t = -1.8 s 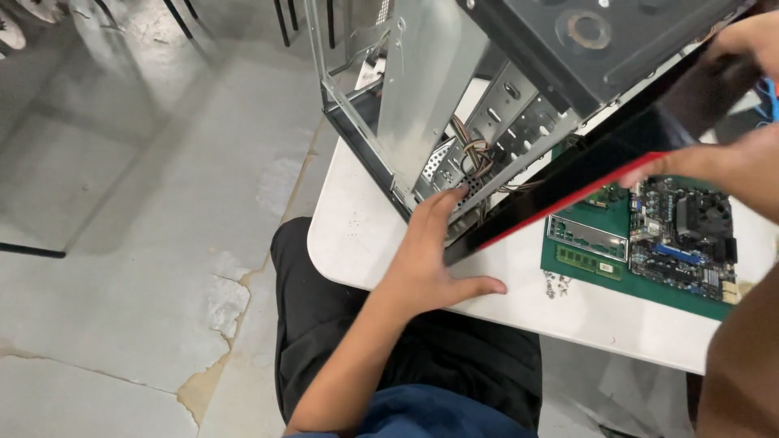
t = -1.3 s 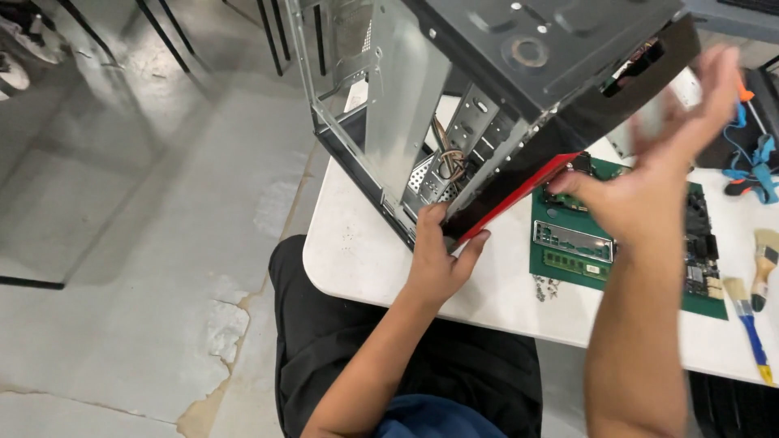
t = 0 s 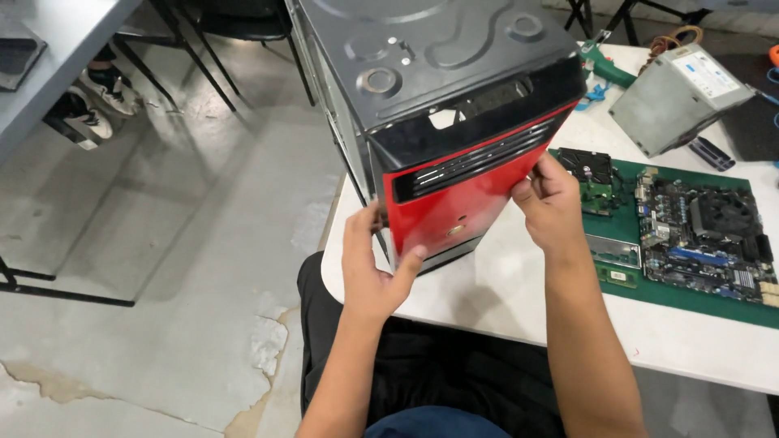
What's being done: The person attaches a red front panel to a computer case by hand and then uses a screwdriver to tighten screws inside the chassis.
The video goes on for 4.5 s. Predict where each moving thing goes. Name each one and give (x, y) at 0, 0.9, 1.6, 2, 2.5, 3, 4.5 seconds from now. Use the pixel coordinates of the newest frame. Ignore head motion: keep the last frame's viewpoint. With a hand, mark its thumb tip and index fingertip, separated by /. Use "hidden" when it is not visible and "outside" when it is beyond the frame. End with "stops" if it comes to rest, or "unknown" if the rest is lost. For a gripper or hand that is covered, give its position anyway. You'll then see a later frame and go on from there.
gray metal computer case: (426, 91) (413, 76) (398, 67) (366, 75) (349, 75) (343, 97) (337, 134)
red and black front panel: (469, 183) (464, 178) (427, 194) (370, 208) (341, 207) (330, 198) (285, 218)
left hand: (425, 243)/(380, 199) (395, 225)/(359, 187) (361, 227)/(329, 198) (284, 218)/(301, 185) (240, 205)/(286, 169) (253, 205)/(272, 161) (283, 230)/(303, 229)
right hand: (521, 180)/(513, 141) (516, 193)/(502, 159) (492, 204)/(495, 164) (431, 223)/(447, 190) (398, 243)/(427, 208) (393, 246)/(422, 211) (390, 279)/(412, 260)

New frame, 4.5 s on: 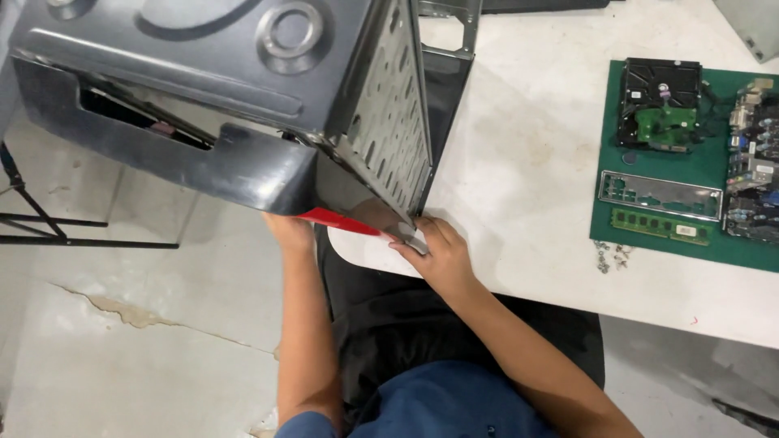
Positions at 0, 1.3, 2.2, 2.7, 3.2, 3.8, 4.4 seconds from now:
gray metal computer case: (304, 73) (287, 61) (329, 90) (425, 81) (418, 87) (432, 106) (430, 118)
red and black front panel: (262, 183) (266, 194) (318, 152) (423, 126) (416, 134) (423, 150) (418, 184)
left hand: (264, 195)/(289, 190) (332, 260)/(245, 230) (390, 206)/(373, 178) (435, 191)/(448, 185) (358, 182)/(352, 208) (345, 190)/(310, 178) (348, 189)/(311, 174)
right hand: (389, 244)/(414, 221) (449, 24)/outside unknown

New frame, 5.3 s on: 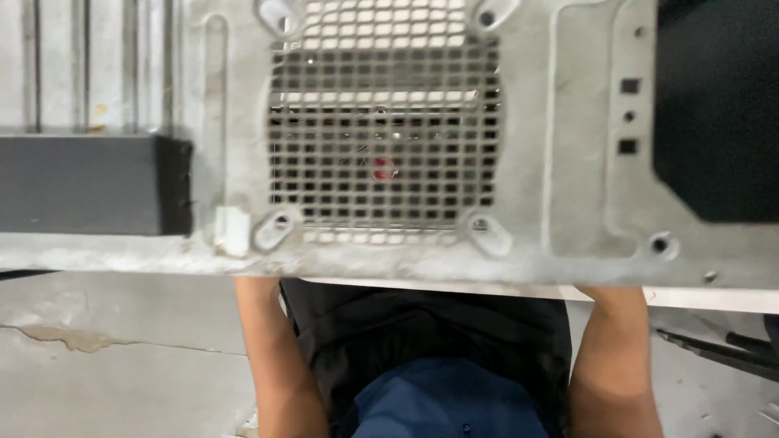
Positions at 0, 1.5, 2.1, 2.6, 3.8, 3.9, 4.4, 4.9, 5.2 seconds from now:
gray metal computer case: (402, 152) (357, 156) (386, 132) (383, 143) (406, 132) (419, 135) (320, 197) (243, 195) (269, 169)
red and black front panel: (383, 164) hidden (381, 177) (401, 232) (347, 193) (348, 193) (319, 260) (335, 204) (337, 199)
left hand: (302, 222)/(285, 211) (229, 199)/(263, 201) (240, 202)/(257, 204) (188, 183)/(203, 232) (298, 212)/(236, 195) (287, 209)/(229, 194) (62, 423)/(139, 302) outside/(96, 327) (170, 357)/(95, 300)
right hand: (537, 240)/(547, 219) (511, 244)/(535, 200) (558, 222)/(597, 243) (547, 204)/(566, 229) unknown

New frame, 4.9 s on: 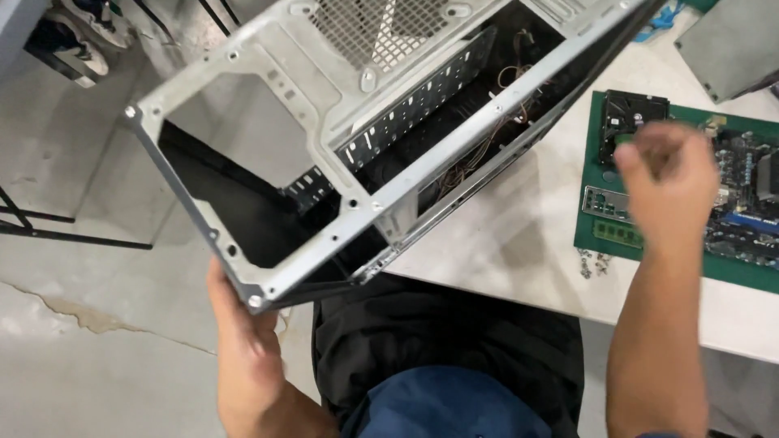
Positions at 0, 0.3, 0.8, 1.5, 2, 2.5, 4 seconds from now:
gray metal computer case: (377, 146) (389, 138) (386, 173) (392, 170) (449, 135) (455, 121) (384, 141)
red and black front panel: (444, 164) (433, 169) (424, 173) (429, 166) (458, 187) (480, 177) (431, 159)
left hand: (251, 314)/(232, 234) (288, 265)/(239, 212) (394, 283)/(382, 283) (406, 220)/(407, 232) (409, 208)/(414, 215) (424, 220)/(421, 216) (268, 177)/(298, 179)
right hand: (615, 148)/(636, 135) (583, 133)/(595, 102) (618, 198)/(619, 228) (586, 200)/(610, 241) (583, 221)/(601, 213) outside (538, 209)/(544, 200)

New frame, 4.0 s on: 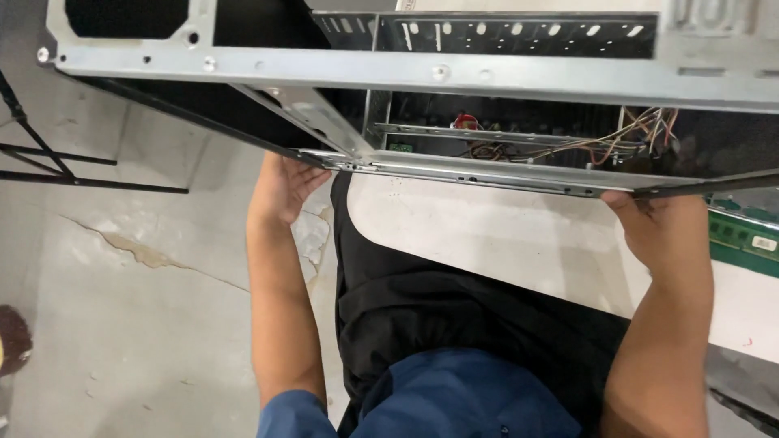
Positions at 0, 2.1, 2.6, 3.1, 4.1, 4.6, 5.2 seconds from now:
gray metal computer case: (426, 97) (455, 31) stops
red and black front panel: (487, 125) hidden hidden (529, 139) stops
right hand: (611, 190)/(620, 179) outside outside outside outside outside outside

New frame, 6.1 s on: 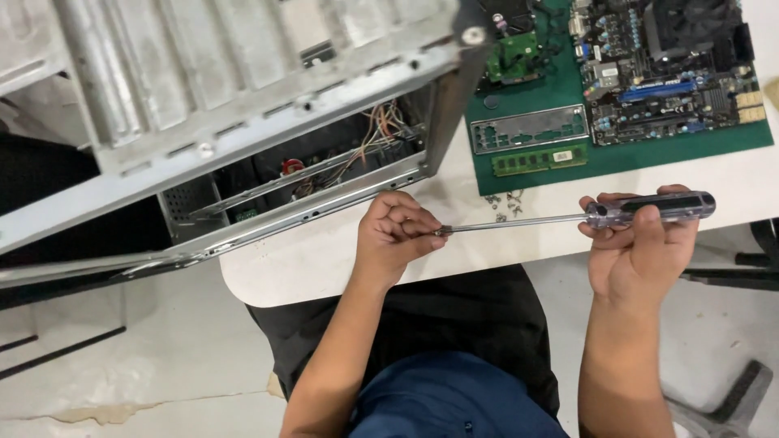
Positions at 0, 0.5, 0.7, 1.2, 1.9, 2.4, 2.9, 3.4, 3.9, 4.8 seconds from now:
clear-handled screwdriver: (596, 215) (581, 217) (580, 217) (671, 212) (665, 208) (642, 211) (590, 210) (578, 210) (582, 213) (601, 184)
small metal screw: (442, 231) (427, 230) (425, 230) (497, 208) hidden hidden hidden hidden hidden hidden
small metal screw: hidden hidden hidden hidden (520, 193) (473, 216) (442, 225) (435, 226) (438, 223) (448, 179)
left hand: (439, 246)/(417, 212) (426, 243)/(403, 212) (425, 241)/(401, 212) (484, 217)/(500, 195) (501, 205)/(508, 207) (474, 223)/(463, 202) (445, 237)/(425, 206) (438, 236)/(417, 206) (438, 237)/(416, 206) (409, 202)/(405, 194)
right hand: (648, 206)/(661, 192) (631, 213)/(658, 195) (631, 216)/(659, 196) (719, 215)/(741, 215) (716, 214)/(721, 215) (698, 211)/(703, 206) (647, 204)/(657, 189) (636, 204)/(647, 190) (635, 208)/(652, 196) (657, 179)/(704, 166)

